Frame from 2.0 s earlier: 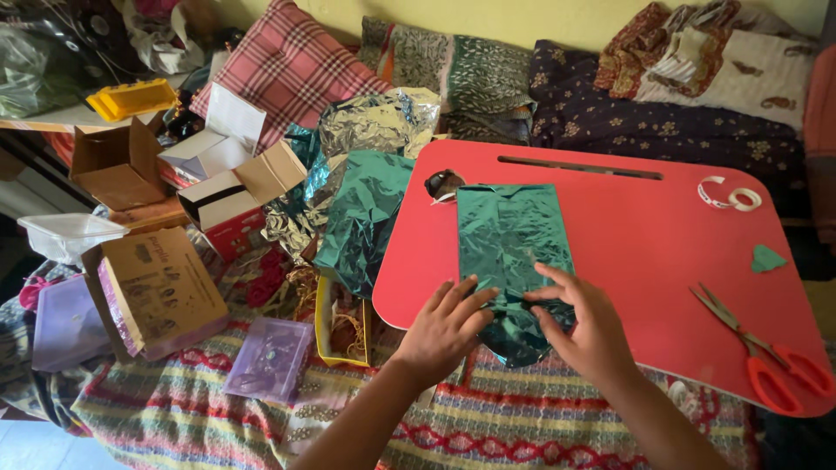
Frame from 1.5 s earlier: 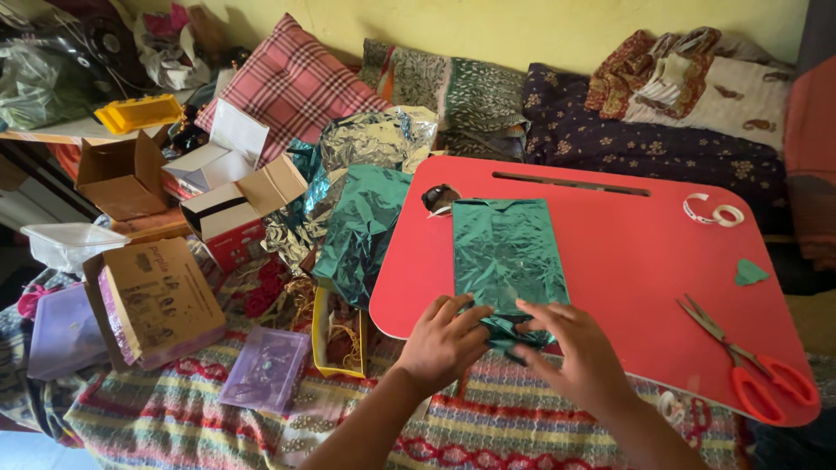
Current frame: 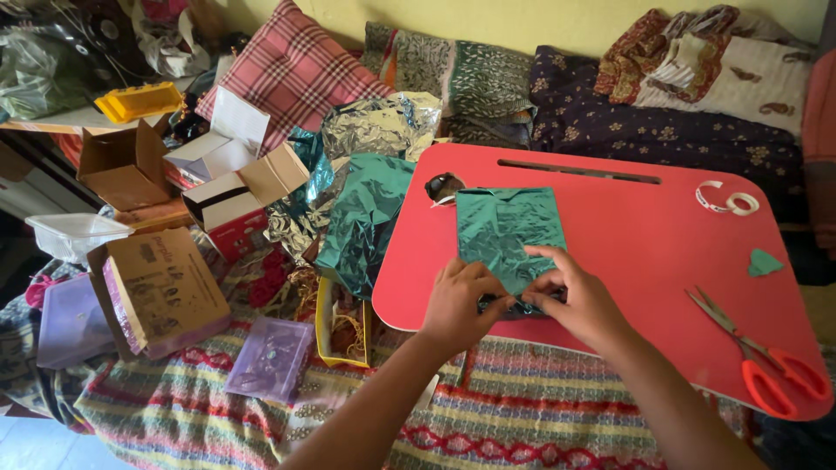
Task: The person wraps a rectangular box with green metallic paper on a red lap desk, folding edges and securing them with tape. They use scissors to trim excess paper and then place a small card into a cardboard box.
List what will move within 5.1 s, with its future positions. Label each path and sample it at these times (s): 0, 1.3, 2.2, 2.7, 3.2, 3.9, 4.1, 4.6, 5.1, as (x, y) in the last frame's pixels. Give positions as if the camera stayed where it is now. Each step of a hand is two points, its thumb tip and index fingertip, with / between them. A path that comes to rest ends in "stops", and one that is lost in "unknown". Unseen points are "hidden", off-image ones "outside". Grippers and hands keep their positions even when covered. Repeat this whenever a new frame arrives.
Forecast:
left hand: (508, 304)/(501, 299) (494, 299)/(510, 305) (495, 300)/(510, 306) (496, 302)/(509, 309) (493, 301)/(510, 307) (496, 309)/(509, 310) (497, 307)/(507, 310) (493, 305)/(509, 307) (449, 263)/(450, 258)
right hand: (527, 299)/(529, 251) (529, 290)/(533, 248) (533, 297)/(539, 292) (529, 302)/(537, 288) (528, 282)/(544, 287) (529, 287)/(550, 254) (531, 274)/(553, 256) (525, 294)/(562, 262) (574, 271)/(573, 273)

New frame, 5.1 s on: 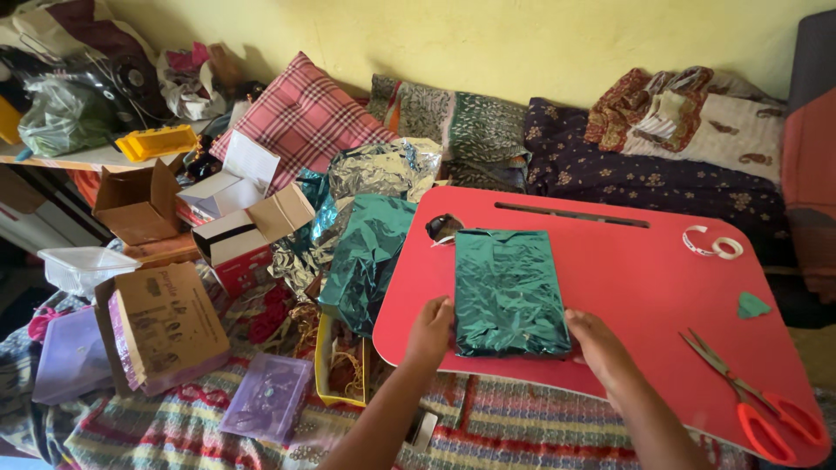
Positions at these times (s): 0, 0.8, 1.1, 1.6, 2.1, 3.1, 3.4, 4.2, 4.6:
box wrapped in green metallic paper: (508, 292) (522, 306) (534, 245) (526, 225) (517, 228) (514, 255) (516, 242) (490, 278) (501, 285)
left hand: (449, 301)/(450, 296) (455, 345)/(457, 289) (473, 275)/(461, 230) (483, 244)/(474, 216) (474, 219)/(460, 226) (474, 224)/(454, 258) (470, 229)/(459, 248) (428, 240)/(451, 261) (446, 254)/(461, 259)
right hand: (571, 311)/(571, 313) (577, 361)/(585, 303) (578, 278)/(582, 249) (553, 257)/(560, 236) (560, 241)/(557, 245) (566, 243)/(568, 271) (571, 251)/(567, 258) (566, 305)/(570, 260) (581, 293)/(584, 248)

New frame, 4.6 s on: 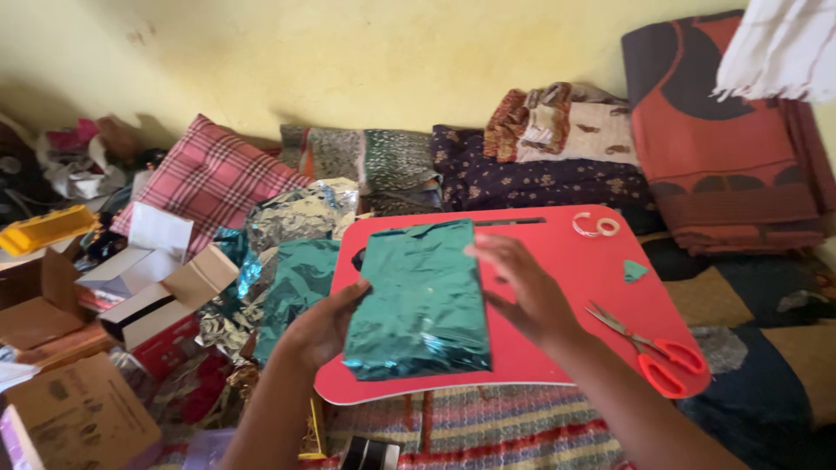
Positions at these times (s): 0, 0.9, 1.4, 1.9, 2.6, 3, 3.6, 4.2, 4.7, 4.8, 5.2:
box wrapped in green metallic paper: (418, 302) (409, 283) (430, 307) (436, 296) (450, 252) (492, 259) (562, 282) (573, 286) (576, 312) (585, 333) (582, 386)
left hand: (359, 283)/(377, 285) (313, 247)/(372, 246) (374, 274)/(396, 278) (379, 263)/(394, 265) (372, 223)/(406, 211) (413, 222)/(435, 196) (476, 239)/(505, 228) (483, 241)/(518, 228) (486, 277)/(490, 271) (486, 299)/(491, 284) (477, 352)/(491, 318)
right hand: (481, 293)/(473, 253) (473, 304)/(475, 258) (486, 304)/(494, 292) (491, 279)/(478, 283) (505, 246)/(497, 233) (552, 255)/(542, 238) (639, 283)/(612, 261) (654, 285)/(621, 265) (664, 322)/(631, 306) (672, 346)/(638, 321) (682, 413)/(648, 384)

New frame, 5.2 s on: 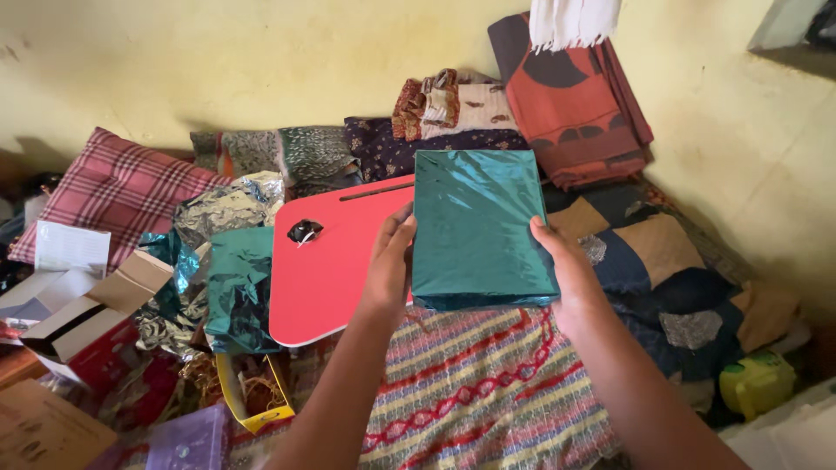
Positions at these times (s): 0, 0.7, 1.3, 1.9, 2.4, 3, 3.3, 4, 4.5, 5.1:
box wrapped in green metallic paper: (482, 230) (604, 259) (829, 344) outside (806, 309) (712, 271) (670, 250) (626, 192) (622, 205) (571, 219)
left hand: (410, 221)/(417, 207) (525, 233)/(543, 213) (745, 285)/(754, 269) (780, 292)/(794, 278) (733, 258)/(743, 246) (646, 232)/(653, 222) (606, 219)/(618, 215) (573, 169)/(575, 163) (565, 182)/(567, 173) (519, 207)/(519, 196)
right hand: (537, 221)/(522, 222) (683, 275)/(666, 266) outside outside outside (804, 288)/(786, 284) (743, 256)/(732, 257) (683, 193)/(676, 197) (683, 205)/(675, 207) (622, 211)/(611, 213)

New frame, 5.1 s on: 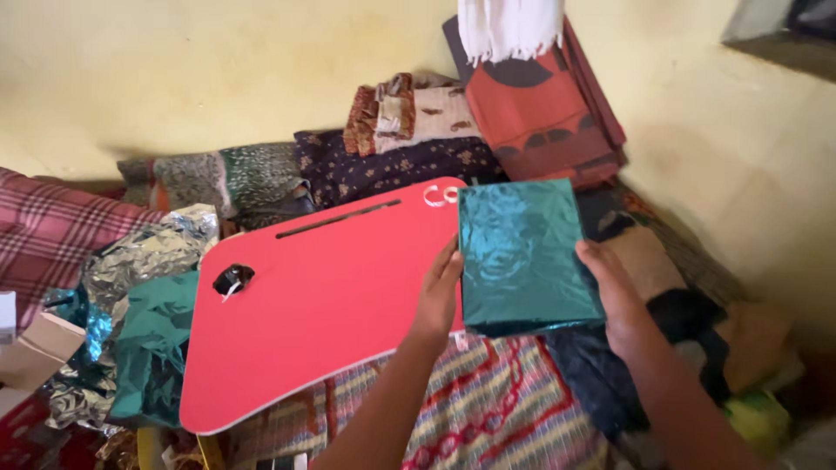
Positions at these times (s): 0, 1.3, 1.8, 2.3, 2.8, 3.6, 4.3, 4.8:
box wrapped in green metallic paper: (525, 257) (473, 221) (474, 226) (480, 215) (472, 219) stops
left hand: (457, 253)/(462, 234) (426, 230)/(424, 218) (431, 235)/(421, 225) (437, 222)/(426, 214) (429, 223)/(421, 216) (420, 230)/(404, 224) (234, 301)/(235, 284) (112, 372)/(133, 351)
right hand: (582, 248)/(572, 247) (507, 204)/(497, 209) (509, 210)/(497, 224) (520, 200)/(510, 208) (510, 207)/(500, 215) (523, 196)/(510, 208) (456, 181)/(443, 186) (324, 292)/(330, 278)

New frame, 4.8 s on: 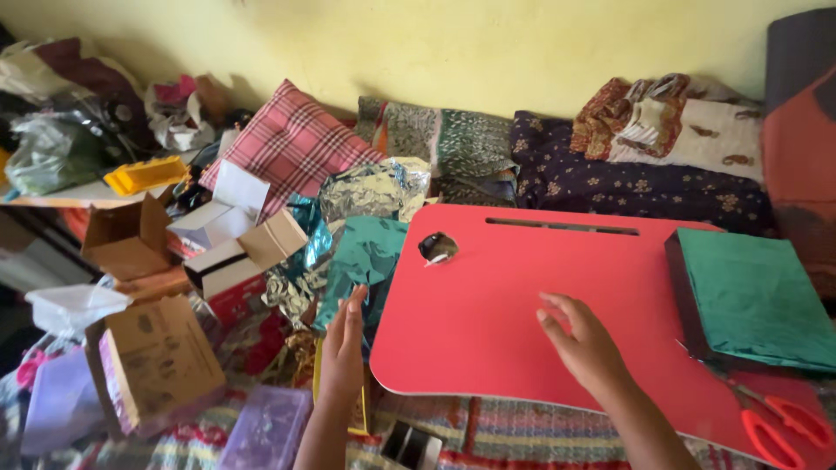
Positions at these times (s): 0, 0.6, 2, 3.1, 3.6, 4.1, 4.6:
box wrapped in green metallic paper: (748, 300) (748, 300) (528, 216) (489, 221) stops
left hand: (352, 307)/(363, 290) (479, 299)/(480, 286) (515, 261)/(487, 244) (479, 273)/(467, 261) (393, 317)/(399, 308) (301, 321)/(309, 313) (312, 317)/(320, 310)
right hand: (543, 315)/(546, 299) (775, 320)/(818, 320) (574, 203)/(568, 191) (545, 201)/(544, 194) (486, 347)/(490, 317) (446, 346)/(458, 281) (458, 352)/(460, 293)

